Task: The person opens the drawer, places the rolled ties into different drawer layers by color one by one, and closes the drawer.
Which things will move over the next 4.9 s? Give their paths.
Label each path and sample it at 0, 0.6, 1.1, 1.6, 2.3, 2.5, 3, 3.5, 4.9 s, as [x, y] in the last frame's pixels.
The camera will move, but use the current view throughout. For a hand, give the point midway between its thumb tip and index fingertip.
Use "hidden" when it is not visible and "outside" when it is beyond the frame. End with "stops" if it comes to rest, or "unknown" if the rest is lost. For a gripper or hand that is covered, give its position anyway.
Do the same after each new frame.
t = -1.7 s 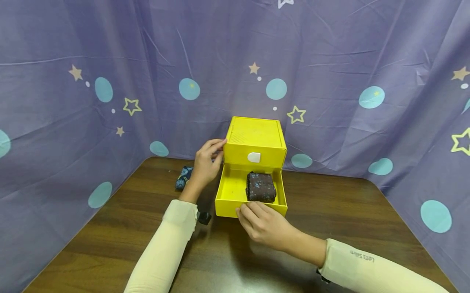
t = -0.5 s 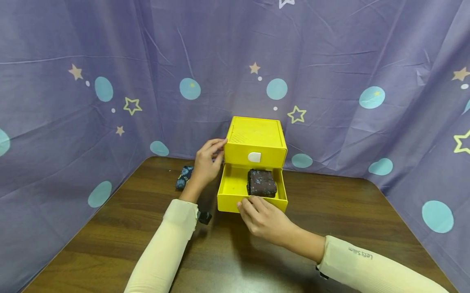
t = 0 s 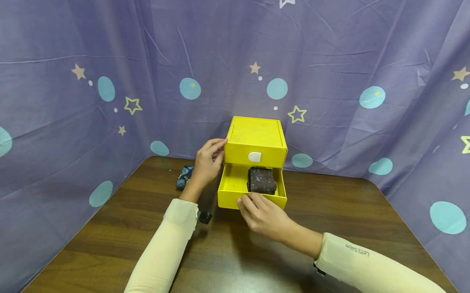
yellow drawer with white handle: [252, 190] [252, 188] [252, 186] [252, 185] [252, 183] [252, 183] [252, 181] [253, 180] [252, 177]
right hand: [237, 201] [237, 198] [237, 195] [237, 193] [238, 190] [238, 189] [238, 186] [237, 183] [239, 178]

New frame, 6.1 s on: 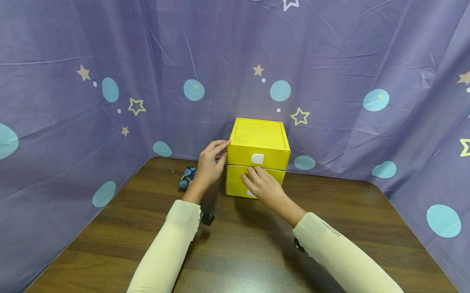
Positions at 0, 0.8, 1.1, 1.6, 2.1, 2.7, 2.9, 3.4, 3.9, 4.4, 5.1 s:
left hand: [224, 146] [223, 147] [223, 147] [223, 147] [223, 147] [224, 147] [224, 147] [224, 147] [227, 145] [240, 165] [247, 194]
right hand: [243, 176] [242, 175] [242, 178] [249, 166] [272, 149] [289, 147] [289, 149] [286, 151] stops

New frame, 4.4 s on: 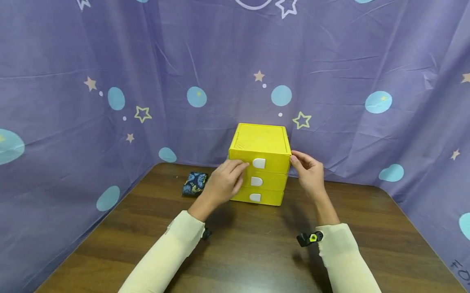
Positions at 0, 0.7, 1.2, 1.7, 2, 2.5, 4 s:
left hand: [241, 169] [249, 198] [254, 204] [256, 208] [255, 207] [254, 205] [256, 202]

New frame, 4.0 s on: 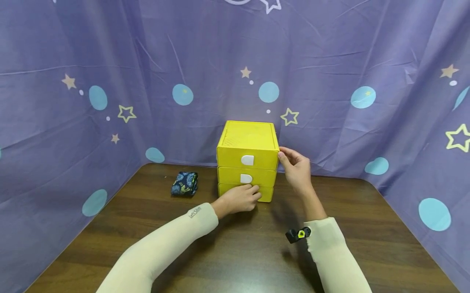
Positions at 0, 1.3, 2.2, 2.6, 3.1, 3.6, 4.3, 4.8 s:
yellow drawer with white handle: [245, 193] [245, 197] [245, 201] [245, 202] [245, 205] [245, 207] [245, 210] [245, 212]
left hand: [247, 200] [246, 206] [247, 213] [247, 217] [248, 222] [248, 225] [248, 231] [248, 234]

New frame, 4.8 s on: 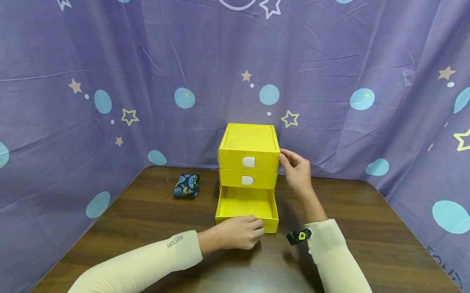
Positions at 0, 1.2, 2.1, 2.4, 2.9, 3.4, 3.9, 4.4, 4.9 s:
left hand: [250, 235] [249, 243] [249, 247] [250, 249] [245, 227] [223, 205] [199, 193] [186, 188] [180, 188]

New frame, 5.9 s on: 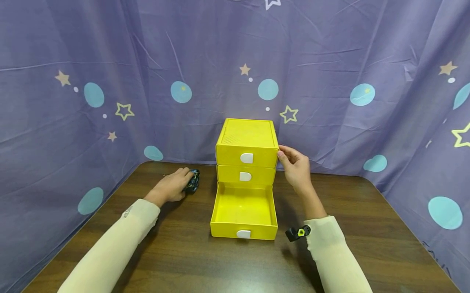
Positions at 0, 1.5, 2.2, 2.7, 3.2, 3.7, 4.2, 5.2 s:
rolled blue patterned tie: [190, 181] [191, 167] [194, 161] [205, 169] [214, 181] [229, 188] [241, 190] [250, 198]
left hand: [183, 183] [182, 169] [185, 165] [193, 176] [202, 188] [215, 193] [230, 196] [239, 200]

